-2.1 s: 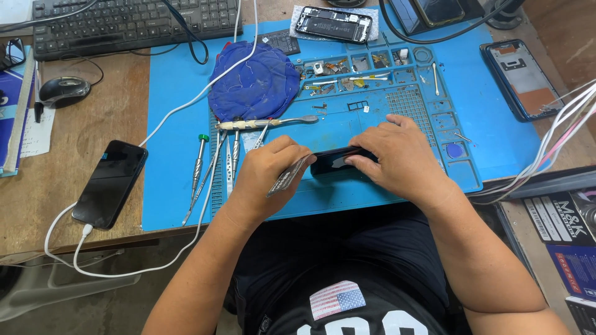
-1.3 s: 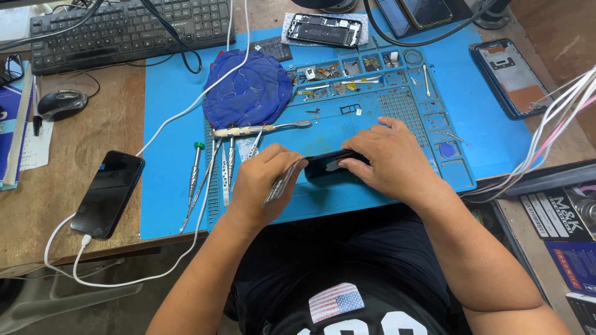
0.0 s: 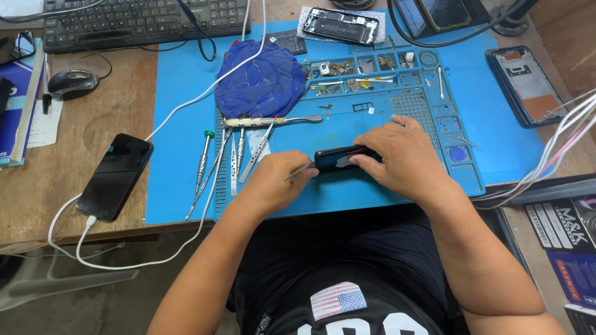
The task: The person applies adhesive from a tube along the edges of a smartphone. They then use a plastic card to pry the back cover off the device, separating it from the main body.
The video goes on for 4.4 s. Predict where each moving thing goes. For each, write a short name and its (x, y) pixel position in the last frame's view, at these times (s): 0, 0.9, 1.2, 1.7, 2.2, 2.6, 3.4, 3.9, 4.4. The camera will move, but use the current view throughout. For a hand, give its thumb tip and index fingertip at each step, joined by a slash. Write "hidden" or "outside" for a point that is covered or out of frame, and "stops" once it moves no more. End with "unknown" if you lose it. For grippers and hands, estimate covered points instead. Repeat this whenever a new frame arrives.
black smartphone body: (345, 158) (355, 127) (376, 92) (393, 111) (383, 126) (393, 122) (357, 176) (346, 173) (337, 182)
dark phone back cover: (345, 161) (354, 130) (374, 100) (391, 117) (381, 127) (394, 125) (362, 175) (352, 171) (371, 163)
thin pry card: (300, 171) (296, 144) (320, 121) (344, 148) (345, 161) (341, 162) (250, 113) stops
left hand: (313, 165)/(306, 177) (326, 142)/(328, 153) (354, 99)/(343, 127) (363, 130)/(361, 146) (352, 154)/(354, 161) (346, 157)/(351, 164) (351, 135)/(359, 157) (345, 146)/(354, 144) (334, 158)/(372, 159)
right hand: (354, 159)/(355, 148) (340, 152)/(354, 97) (342, 128)/(402, 61) (386, 123)/(387, 111) (375, 122)/(395, 119) (392, 130)/(399, 121) (362, 212)/(360, 219) (387, 200)/(375, 184) (416, 184)/(400, 168)

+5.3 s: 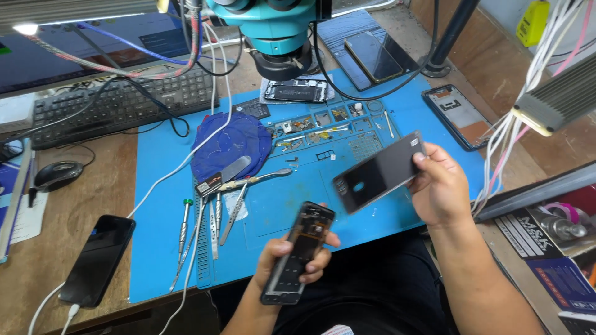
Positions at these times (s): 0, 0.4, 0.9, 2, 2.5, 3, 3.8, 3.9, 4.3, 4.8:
black smartphone body: (298, 253) (265, 233) (285, 234) (337, 200) (327, 202) (326, 204) (323, 209) stops
dark phone back cover: (380, 173) (384, 132) (353, 129) stops
silver precision screwdriver: (218, 213) (218, 213) (218, 213) (218, 213) (218, 213) (225, 205) (238, 189) (235, 193) (259, 192) (267, 189)
left hand: (289, 245)/(325, 219) (249, 219)/(273, 196) (295, 225)/(264, 184) (271, 225)/(259, 195) (196, 228)/(194, 216) (197, 216)/(192, 208) (241, 198)/(223, 178) (241, 198)/(224, 179) (266, 190)/(244, 168) (281, 185)/(273, 157)
right hand: (420, 154)/(415, 146) (410, 136)/(414, 125) (379, 132)/(381, 121) (372, 205)/(369, 189) (352, 193)/(348, 180) (344, 196)/(345, 183) (331, 231)/(324, 197) stops

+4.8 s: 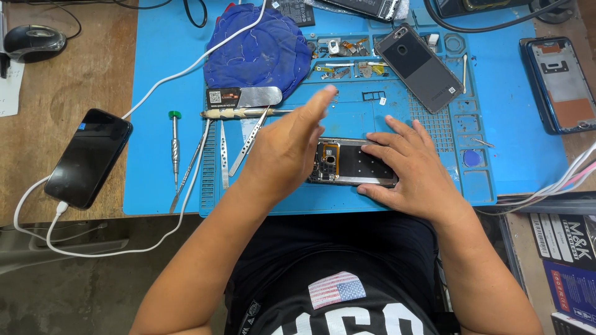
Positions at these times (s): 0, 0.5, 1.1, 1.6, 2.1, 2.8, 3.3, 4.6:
silver precision screwdriver: (304, 125) (317, 124) (310, 111) (275, 125) (261, 128) (296, 142) hidden (316, 133)
left hand: (321, 124)/(326, 85) (339, 127)/(332, 77) (314, 124)/(314, 73) (285, 128)/(256, 89) (266, 129)/(250, 92) (306, 142)/(290, 115) (322, 148)/(335, 116) (321, 147)/(319, 102)
right hand: (359, 188)/(364, 150) (359, 191)/(364, 152) (334, 188)/(339, 160) (362, 145)/(365, 145) (370, 119)/(367, 117) (343, 188)/(346, 162) stops

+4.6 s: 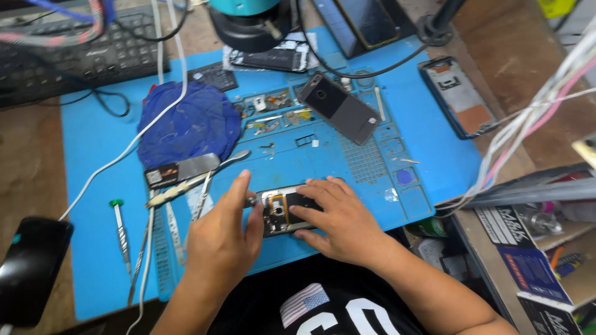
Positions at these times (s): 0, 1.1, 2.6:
silver precision screwdriver: (251, 199) (211, 227) (256, 216)
left hand: (260, 210)/(243, 176) (225, 227)/(181, 210) (268, 221)/(248, 181)
right hand: (295, 235)/(293, 211) (312, 170)/(308, 168) (290, 230)/(296, 211)

